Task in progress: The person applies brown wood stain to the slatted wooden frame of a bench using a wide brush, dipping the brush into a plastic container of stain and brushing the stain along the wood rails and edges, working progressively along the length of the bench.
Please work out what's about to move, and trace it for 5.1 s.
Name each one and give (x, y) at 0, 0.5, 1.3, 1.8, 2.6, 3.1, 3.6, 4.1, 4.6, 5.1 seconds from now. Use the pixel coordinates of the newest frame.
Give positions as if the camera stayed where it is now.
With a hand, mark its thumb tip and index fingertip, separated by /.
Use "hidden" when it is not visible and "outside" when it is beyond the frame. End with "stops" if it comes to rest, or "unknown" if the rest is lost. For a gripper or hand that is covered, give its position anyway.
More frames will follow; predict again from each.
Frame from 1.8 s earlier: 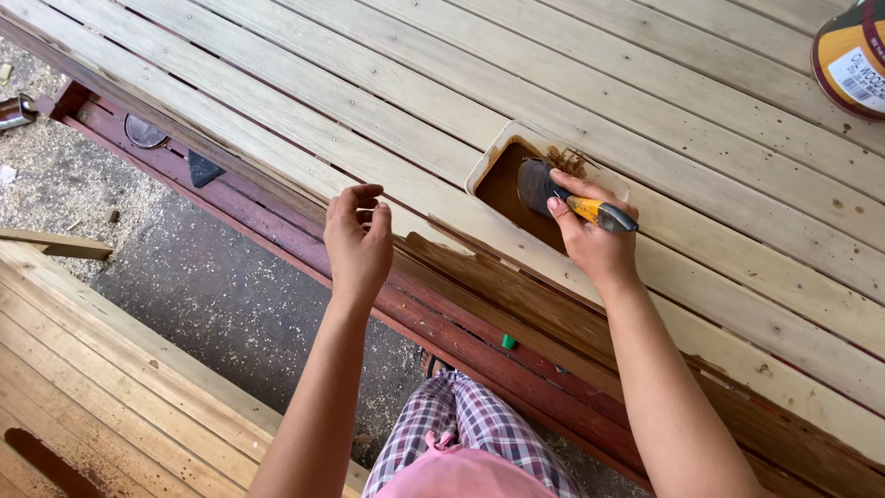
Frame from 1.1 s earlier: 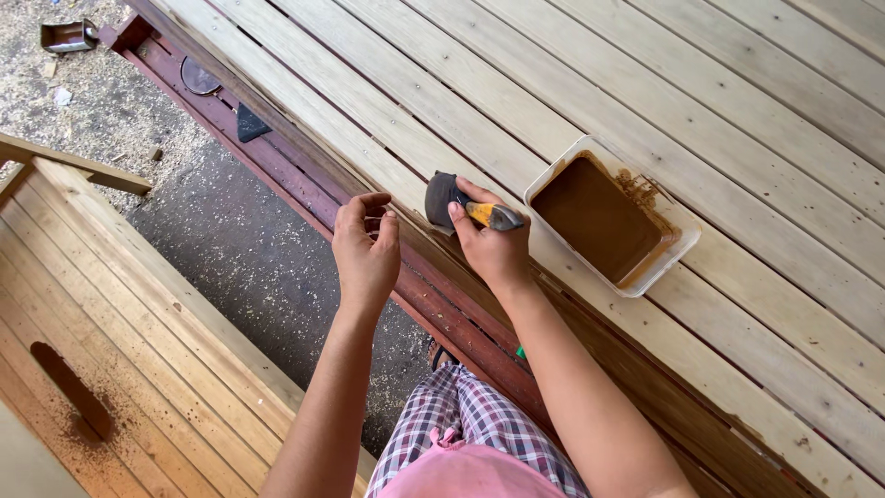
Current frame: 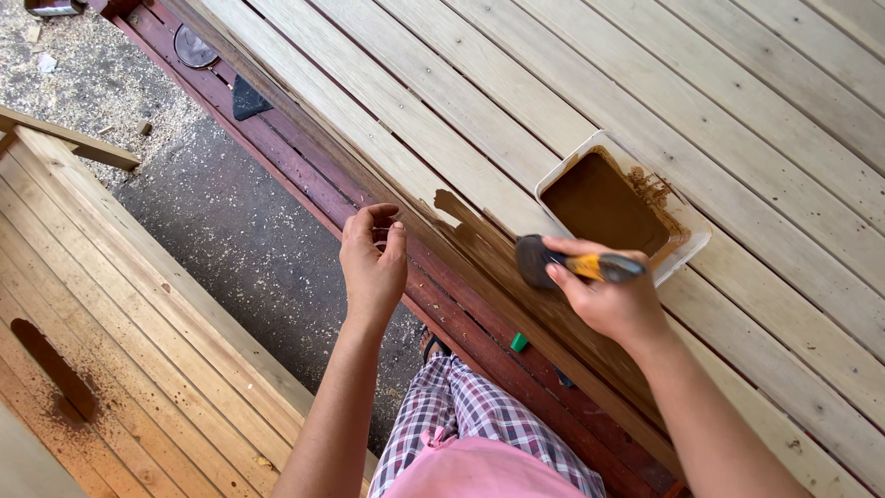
wide brush with yellow and gray handle: (570, 263) (567, 266) (619, 318) (391, 109) (409, 139) (478, 198) (513, 232) (510, 260) (409, 173) (583, 252)
left hand: (396, 222)/(393, 212) (411, 213)/(409, 201) (420, 221)/(416, 209) (380, 210)/(364, 190) (354, 132)/(345, 110) (358, 132)/(355, 117) (366, 128)/(365, 112) (366, 134)/(366, 119) (359, 134)/(358, 117) (357, 152)/(357, 138)
right hand: (548, 268)/(544, 242) (549, 274)/(544, 246) (599, 316)/(596, 295) (382, 115)/(370, 88) (392, 138)/(402, 117) (459, 195)/(476, 176) (489, 231)/(503, 207) (487, 266)/(492, 234) (391, 184)/(389, 153) (554, 254)/(560, 229)

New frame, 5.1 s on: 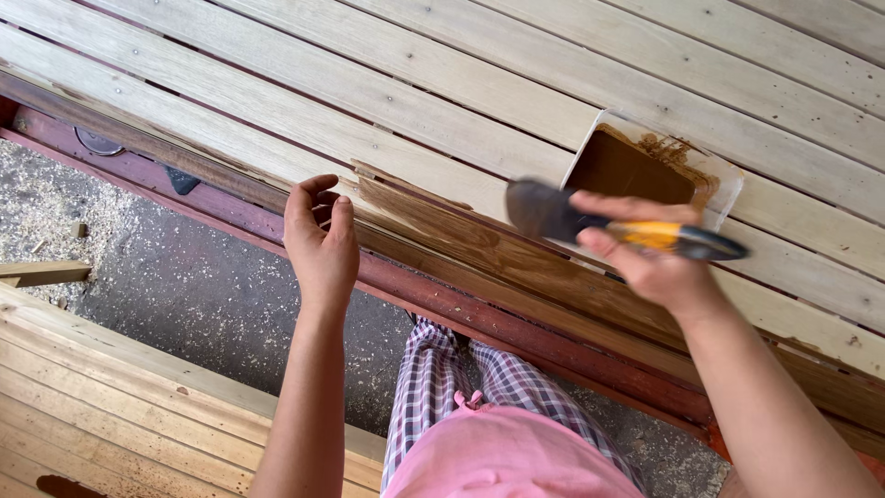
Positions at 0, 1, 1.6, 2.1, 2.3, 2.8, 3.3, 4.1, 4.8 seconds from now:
wide brush with yellow and gray handle: (615, 227) (518, 252) (334, 168) (427, 190) (389, 184) (561, 258) (440, 216) (569, 243) (704, 181)
left hand: (342, 198)/(335, 183) (376, 215)/(370, 200) (314, 214)/(300, 195) (317, 212)/(305, 196) (319, 214)/(307, 198) (348, 205)/(337, 190) (363, 197)/(351, 179) (434, 161)/(429, 145) (558, 162)/(547, 171)
right hand: (586, 238)/(583, 211) (499, 264)/(492, 237) (322, 181)/(303, 155) (410, 209)/(396, 186) (377, 197)/(363, 173) (549, 267)/(532, 243) (422, 232)/(413, 204) (553, 261)/(538, 237) (679, 179)/(690, 148)

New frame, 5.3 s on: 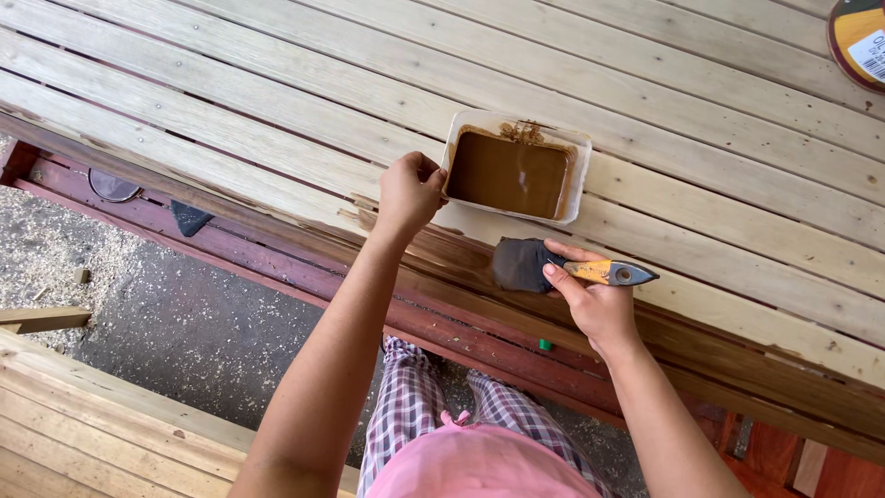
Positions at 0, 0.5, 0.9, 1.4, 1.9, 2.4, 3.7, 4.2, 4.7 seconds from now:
wide brush with yellow and gray handle: (567, 268) (353, 221) (420, 238) (314, 203) (415, 235) (288, 199) (323, 129) (364, 117) (263, 164)
clear plastic container of brown stain: (516, 167) (362, 117) (304, 110) (278, 105) (255, 91) (220, 56) (275, 85) (281, 77) (289, 73)
left hand: (446, 164)/(442, 174) (311, 126)/(311, 132) (256, 128)/(259, 138) (233, 130)/(237, 142) (212, 125)/(216, 135) (182, 83)/(186, 93) (231, 111)/(235, 121) (239, 96)/(243, 110) (205, 117)/(201, 110)
right hand: (548, 267)/(550, 244) (328, 217)/(336, 188) (397, 239)/(400, 213) (298, 203)/(297, 176) (403, 246)/(393, 221) (280, 208)/(264, 187) (297, 134)/(301, 109) (343, 126)/(348, 97) (245, 167)/(247, 141)

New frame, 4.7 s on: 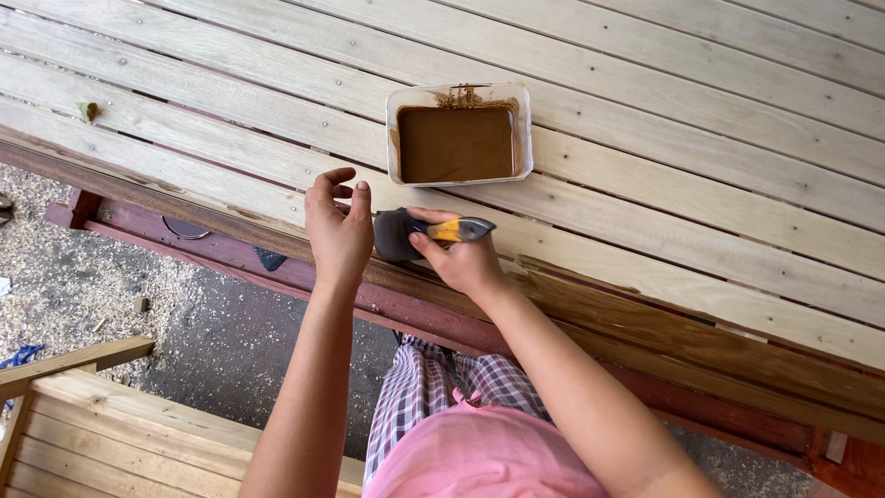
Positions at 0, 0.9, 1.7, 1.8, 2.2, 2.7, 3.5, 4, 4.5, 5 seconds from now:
wide brush with yellow and gray handle: (429, 231) (508, 277) (453, 252) (505, 261) (278, 195) (443, 242) (577, 277) (582, 268) (531, 243) (501, 243)
left hand: (362, 184)/(351, 174) (371, 201)/(363, 184) (301, 201)/(298, 189) (279, 199)/(277, 189) (249, 199)/(250, 191) (276, 212)/(277, 202) (341, 202)/(341, 191) (344, 208)/(345, 199) (373, 204)/(374, 191) (335, 226)/(336, 214)
right hand: (411, 236)/(411, 209) (494, 289)/(488, 262) (435, 261)/(430, 233) (477, 267)/(473, 240) (254, 203)/(248, 171) (420, 243)/(425, 213) (551, 282)/(556, 253) (567, 285)/(554, 256) (511, 259)/(505, 232) (479, 250)/(474, 225)

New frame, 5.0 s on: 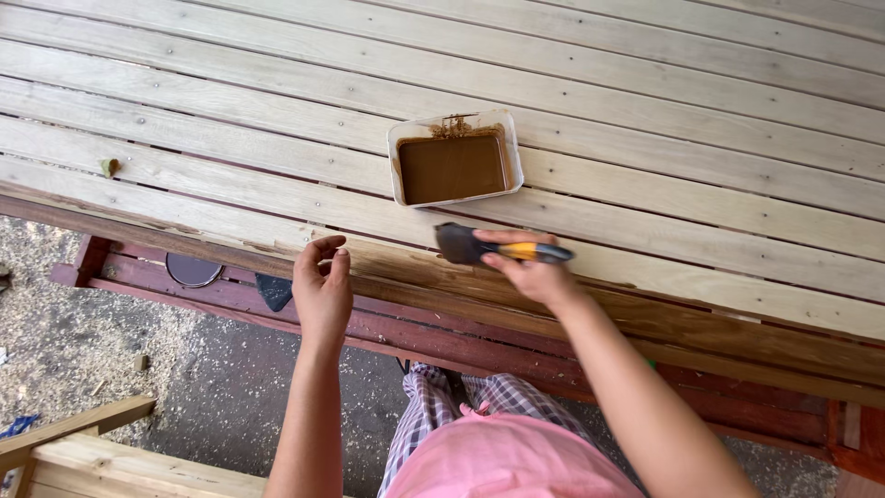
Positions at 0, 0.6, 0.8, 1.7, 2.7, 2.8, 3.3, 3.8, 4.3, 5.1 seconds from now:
wide brush with yellow and gray handle: (498, 249) (673, 289) (576, 277) (558, 289) (642, 312) (747, 347) outside (772, 371) (428, 280) (455, 166)
left hand: (343, 248)/(343, 238) (412, 241)/(413, 232) (439, 238)/(441, 230) (484, 254)/(484, 244) (527, 227)/(529, 219) (559, 248)/(560, 238) (675, 297)/(677, 286) (571, 277)/(577, 266) (380, 212)/(386, 204) (286, 182)/(294, 174)
right hand: (478, 257)/(472, 234) (650, 298)/(644, 274) (562, 290)/(557, 266) (556, 302)/(548, 277) (625, 323)/(620, 294) (732, 353)/(728, 327) outside (760, 378)/(761, 358) (420, 304)/(426, 268) (435, 168)/(442, 142)

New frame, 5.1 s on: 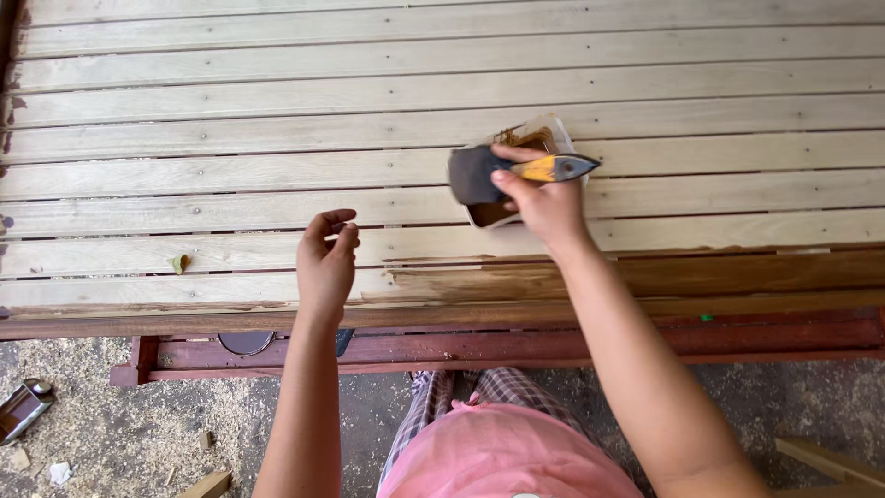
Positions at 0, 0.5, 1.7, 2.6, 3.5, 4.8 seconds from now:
wide brush with yellow and gray handle: (514, 170) (538, 161) (439, 261) (554, 264) (539, 249) (527, 253)
left hand: (353, 226)/(356, 216) (376, 225)/(376, 214) (325, 277)/(322, 267) (329, 249)/(329, 238) (357, 247)/(357, 237) (367, 239)/(369, 229)
right hand: (496, 176)/(496, 151) (522, 161)/(523, 144) (431, 268)/(421, 253) (547, 279)/(530, 262) (525, 263)/(519, 243) (518, 264)/(502, 249)

